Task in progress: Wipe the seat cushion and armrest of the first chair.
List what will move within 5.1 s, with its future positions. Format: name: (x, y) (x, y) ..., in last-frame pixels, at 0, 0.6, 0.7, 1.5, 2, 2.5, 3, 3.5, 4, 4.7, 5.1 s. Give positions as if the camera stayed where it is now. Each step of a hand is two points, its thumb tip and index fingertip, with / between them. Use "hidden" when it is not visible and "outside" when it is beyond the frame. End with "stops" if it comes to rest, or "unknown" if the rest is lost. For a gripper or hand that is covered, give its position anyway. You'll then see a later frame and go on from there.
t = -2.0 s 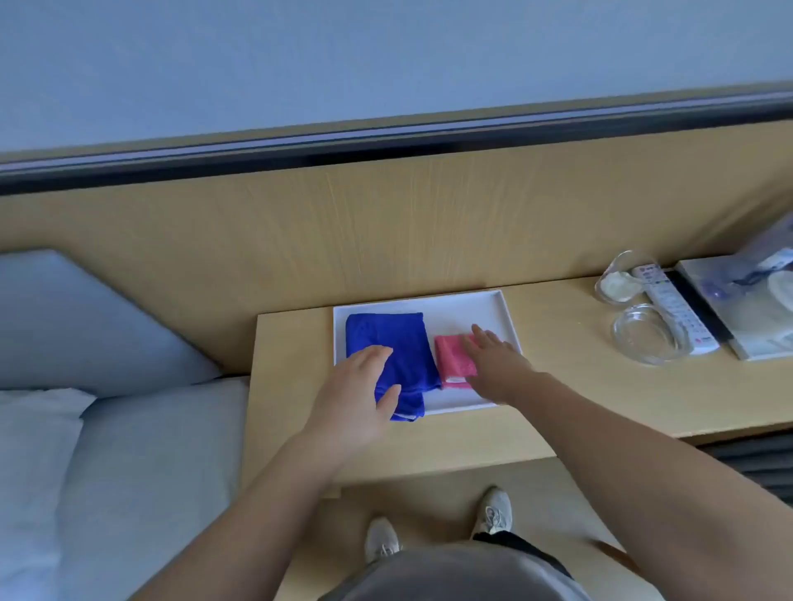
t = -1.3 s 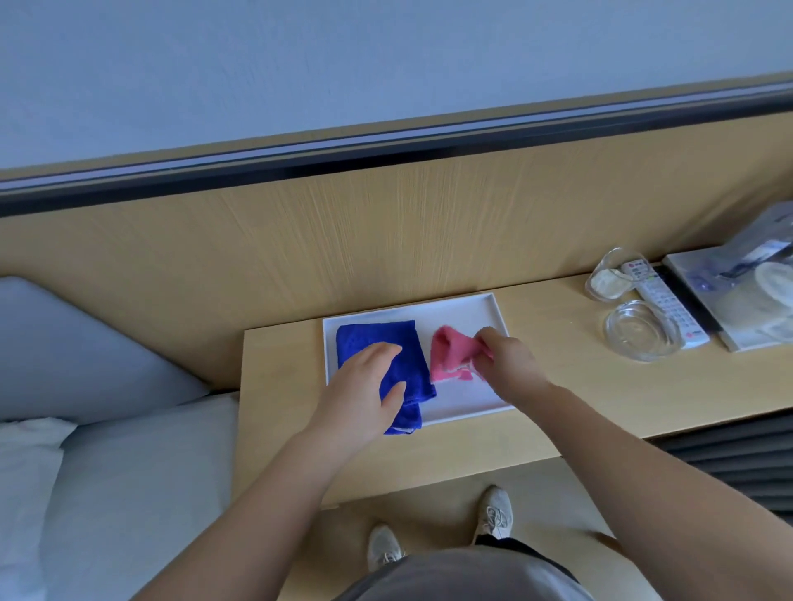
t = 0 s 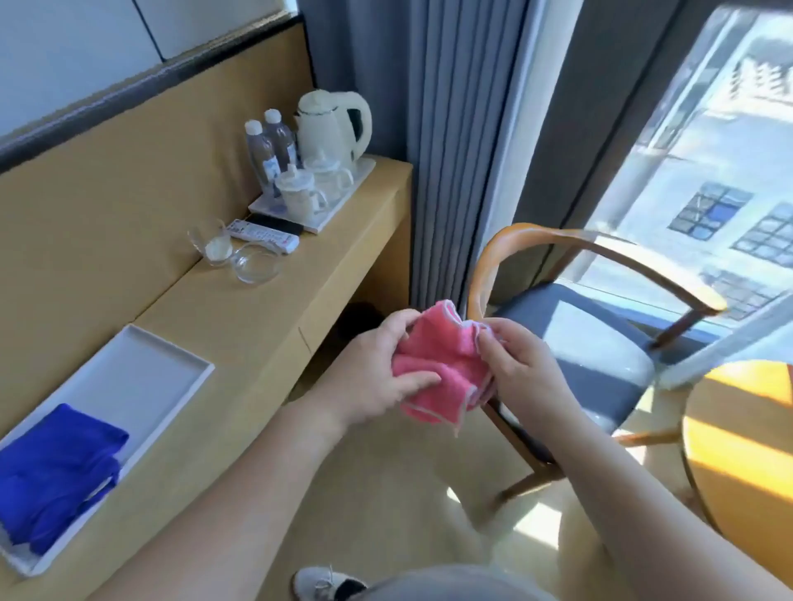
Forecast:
pink cloth: (442, 363) (626, 373) (624, 366) (558, 335) (514, 326) (484, 346) (474, 334) (484, 357) (486, 367) (488, 346) (489, 360)
left hand: (448, 375)/(439, 317) (603, 366)/(635, 347) (597, 362)/(634, 341) (505, 324)/(500, 319) (489, 338)/(474, 326) (491, 340)/(475, 327) stops
right hand: (476, 328)/(460, 336) (625, 390)/(637, 330) (620, 394)/(625, 335) (571, 334)/(568, 332) (519, 320)/(525, 326) (480, 361)/(473, 344) (466, 345)/(467, 341) (482, 373)/(470, 358) (488, 383)/(473, 365) (487, 356)/(478, 346) unknown

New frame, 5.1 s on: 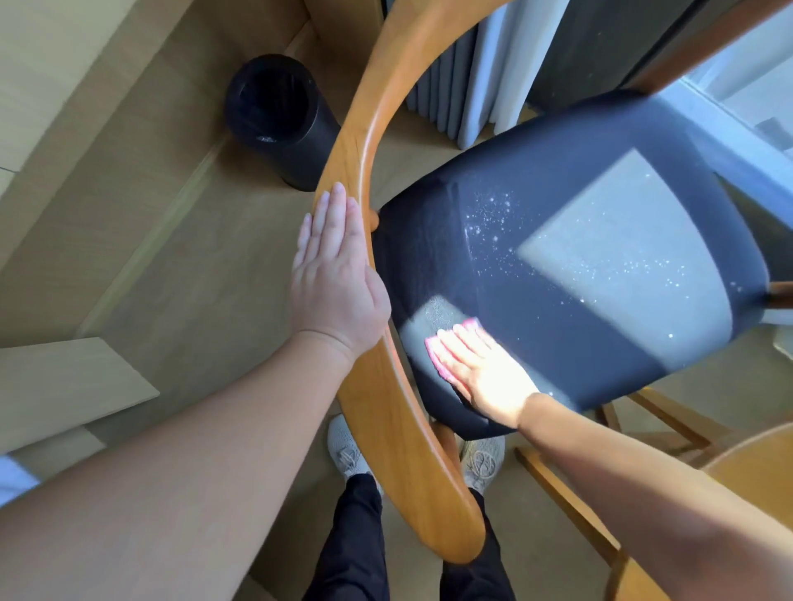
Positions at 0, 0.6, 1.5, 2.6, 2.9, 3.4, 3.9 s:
pink cloth: (423, 246) (411, 282) (479, 382) (485, 253) (519, 355) (526, 383) (462, 206)

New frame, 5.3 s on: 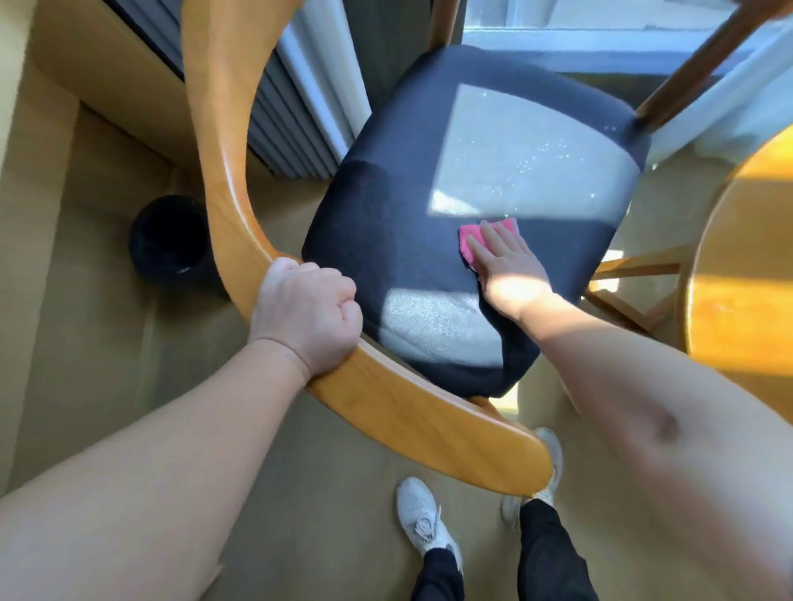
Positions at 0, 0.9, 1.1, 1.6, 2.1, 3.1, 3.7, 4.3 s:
pink cloth: (487, 242) (550, 347) (580, 317) (579, 173) (449, 97) (373, 149) (398, 83) (419, 73)
left hand: (346, 293)/(333, 320) (349, 292)/(335, 323) (359, 287)/(350, 310) (306, 167)/(303, 193) outside outside outside outside
right hand: (486, 267)/(471, 236) (573, 377)/(543, 334) (586, 331)/(570, 292) (597, 198)/(570, 159) (467, 134)/(448, 103) (351, 167)/(353, 155) (379, 96)/(381, 95) (407, 75)/(406, 66)

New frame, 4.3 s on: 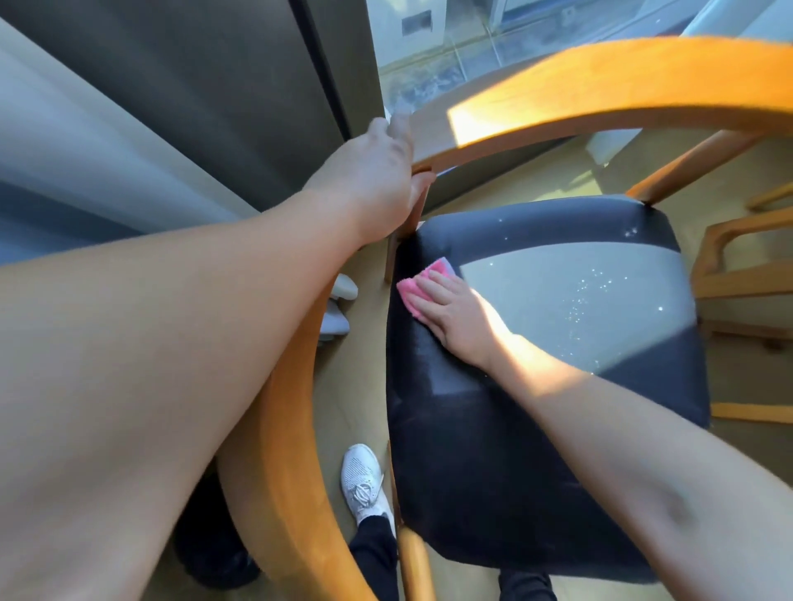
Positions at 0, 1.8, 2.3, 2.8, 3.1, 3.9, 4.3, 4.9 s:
pink cloth: (425, 289) (500, 327) (515, 399) (512, 262) (503, 211) (585, 367) (590, 403) (582, 262)
left hand: (431, 167)/(405, 116) (469, 151)/(472, 75) unknown
right hand: (417, 301)/(406, 286) (506, 351)/(487, 327) (531, 425)/(499, 401) (509, 288)/(499, 261) (494, 209)/(495, 203) (581, 391)/(566, 352) (585, 431)/(573, 389) (567, 285)/(570, 248)

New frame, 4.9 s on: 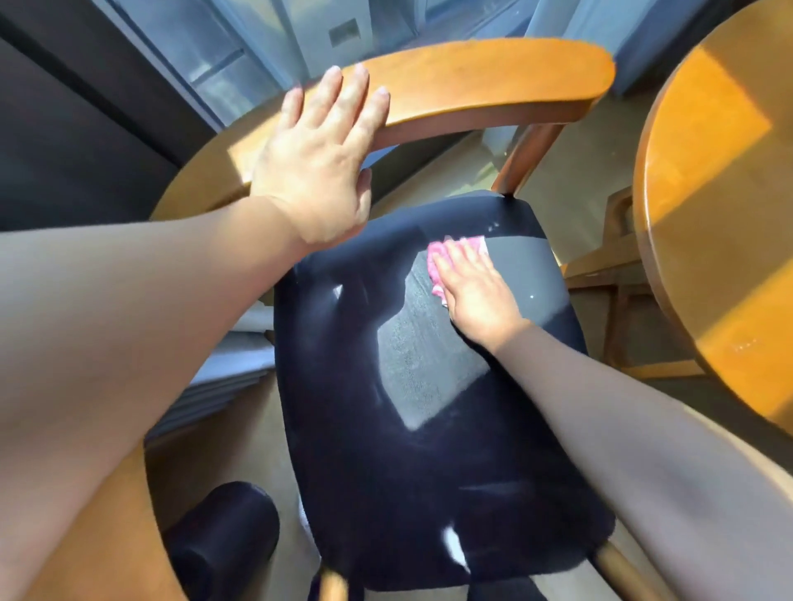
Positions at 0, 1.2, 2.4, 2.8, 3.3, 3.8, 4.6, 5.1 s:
pink cloth: (455, 264) (522, 333) (482, 209) (513, 235) (563, 352) (612, 435) hidden hidden
left hand: (363, 172)/(376, 84) (411, 388)/(404, 308) (431, 407)/(431, 321) (431, 411)/(431, 322) (430, 413)/(432, 323) (385, 437)/(382, 402) unknown
right hand: (445, 289)/(442, 252) (513, 359)/(502, 328) (475, 222)/(464, 191) (502, 254)/(499, 233) (562, 372)/(555, 344) (616, 450)/(606, 444) unknown

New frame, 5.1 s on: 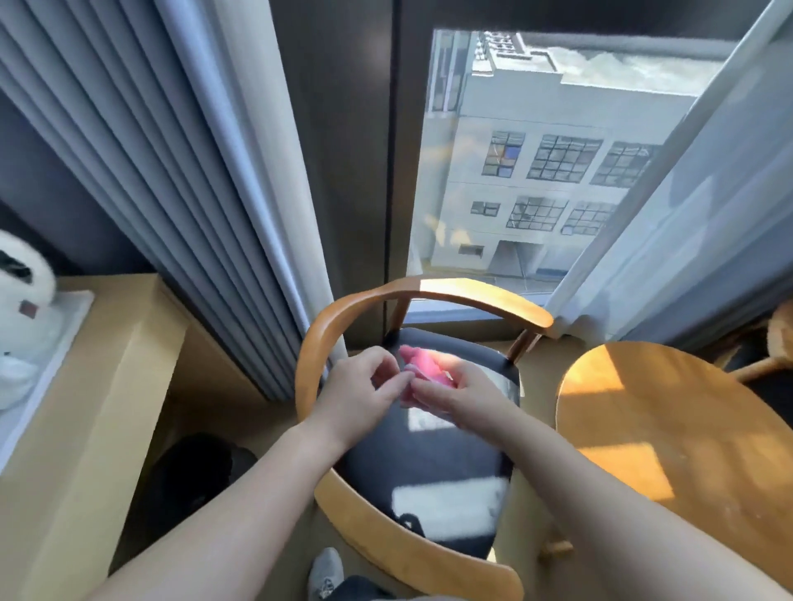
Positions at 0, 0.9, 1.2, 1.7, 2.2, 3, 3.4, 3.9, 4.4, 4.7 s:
pink cloth: (426, 369) outside outside outside outside (411, 581) (378, 563) (336, 519) (330, 531) (332, 513)
left hand: (412, 373)/(406, 375) outside/(480, 573) outside outside outside outside outside outside outside outside
right hand: (406, 380)/(401, 360) (482, 550)/(463, 589) outside (516, 552)/(514, 555) outside/(457, 552) (404, 593)/(410, 519) (370, 574)/(380, 501) (325, 537)/(339, 465) (335, 528)/(315, 503) (340, 538)/(327, 531)

